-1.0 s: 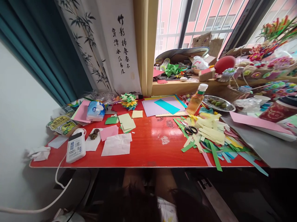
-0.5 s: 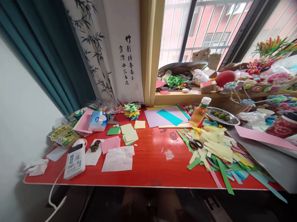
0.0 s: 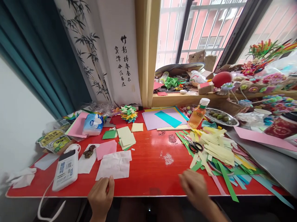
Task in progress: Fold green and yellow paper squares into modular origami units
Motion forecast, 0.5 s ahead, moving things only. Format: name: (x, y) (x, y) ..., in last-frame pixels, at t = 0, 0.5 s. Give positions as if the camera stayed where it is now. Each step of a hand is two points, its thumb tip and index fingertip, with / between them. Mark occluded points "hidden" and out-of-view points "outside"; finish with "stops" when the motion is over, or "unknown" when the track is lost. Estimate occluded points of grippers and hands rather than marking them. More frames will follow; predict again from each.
right hand: (173, 176)/(176, 183) (184, 170)/(190, 183)

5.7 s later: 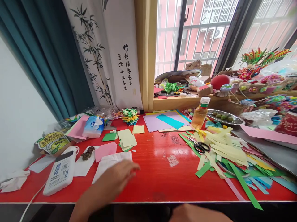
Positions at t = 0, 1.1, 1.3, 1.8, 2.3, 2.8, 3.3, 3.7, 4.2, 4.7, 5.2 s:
white tissue sheet: (111, 164) (113, 186) (113, 187) (111, 190) stops
stack of yellow and green paper squares: (128, 142) (128, 142) (128, 142) (128, 142) (129, 143) (130, 144) (147, 135) (149, 137) stops
left hand: (133, 173)/(141, 170) (124, 129)/(127, 129) (125, 132)/(127, 131) (126, 135)/(125, 133) (129, 146)/(125, 140) (130, 147)/(127, 142) (144, 135)/(145, 126) (149, 140)/(147, 131) (146, 139)/(146, 133) (148, 138)/(147, 135) (146, 133)/(149, 137)
right hand: outside (124, 207)/(116, 195) (125, 205)/(117, 195) (134, 158)/(134, 167) (145, 143)/(144, 150) (146, 142)/(144, 148) (153, 135)/(151, 133) (152, 137)/(151, 132) (152, 136)/(153, 128) (154, 133)/(151, 135) (155, 133)/(152, 137)

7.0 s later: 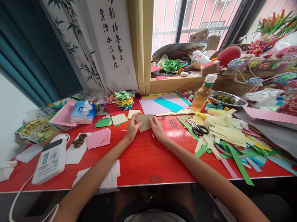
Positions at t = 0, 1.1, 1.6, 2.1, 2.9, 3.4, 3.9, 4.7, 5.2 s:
white tissue sheet: (106, 177) (98, 171) (97, 171) (97, 177) (99, 176) stops
left hand: (142, 122)/(142, 114) (141, 121)/(144, 116) (142, 122)/(146, 118) (142, 122)/(146, 118) (141, 120)/(142, 114) (142, 122)/(146, 116) (143, 123)/(146, 116) (141, 119)/(142, 116) (137, 117)/(135, 114)
right hand: (150, 119)/(148, 120) (119, 177)/(112, 166) (120, 176)/(112, 166) (121, 177)/(113, 169) (149, 122)/(152, 112) (150, 121)/(150, 118) (151, 120)/(151, 118) (152, 119)/(150, 117) (155, 118)/(152, 117)

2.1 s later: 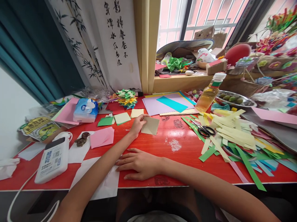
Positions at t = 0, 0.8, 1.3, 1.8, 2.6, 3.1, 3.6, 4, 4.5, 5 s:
stack of yellow and green paper squares: (150, 126) (149, 122) (151, 122) (151, 122) (152, 119) stops
left hand: (146, 122)/(150, 117) (145, 119)/(146, 113) (146, 121)/(151, 116) (147, 122)/(150, 115) (145, 118)/(146, 115) (141, 116)/(139, 113) (146, 116)/(146, 115) (145, 116)/(143, 120) (145, 116)/(144, 119) (147, 116)/(149, 116)
right hand: (126, 179)/(117, 170) (154, 121)/(156, 112) (155, 120)/(155, 117) (156, 119)/(156, 117) (156, 118)/(154, 116) (160, 117)/(157, 116) (158, 117)/(153, 117) (157, 118)/(154, 117) (157, 118)/(156, 118) (158, 117)/(156, 118)

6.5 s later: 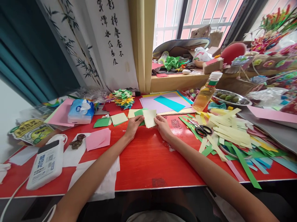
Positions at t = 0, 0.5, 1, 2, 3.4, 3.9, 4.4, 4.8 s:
left hand: (144, 117)/(146, 117) (144, 118)/(145, 119) (143, 118)/(143, 120) (143, 117)/(144, 117) (142, 115)/(144, 116) (142, 117)/(139, 121) (143, 117)/(139, 121) (142, 117)/(142, 119)

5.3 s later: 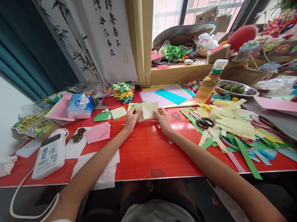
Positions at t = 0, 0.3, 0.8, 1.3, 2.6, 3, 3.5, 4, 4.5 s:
left hand: (142, 110)/(141, 111) (142, 110)/(141, 112) (142, 110)/(143, 112) (142, 110)/(144, 110) (143, 117)/(144, 106) (143, 117)/(147, 105) (144, 117)/(147, 106) (141, 114)/(142, 105) (140, 114)/(146, 108)
right hand: (155, 110)/(155, 110) (155, 110)/(155, 110) (155, 110)/(155, 110) (155, 110)/(155, 110) (151, 114)/(153, 108) (152, 113)/(153, 108) (152, 113)/(152, 108) (154, 109)/(154, 109) (155, 111)/(156, 104)

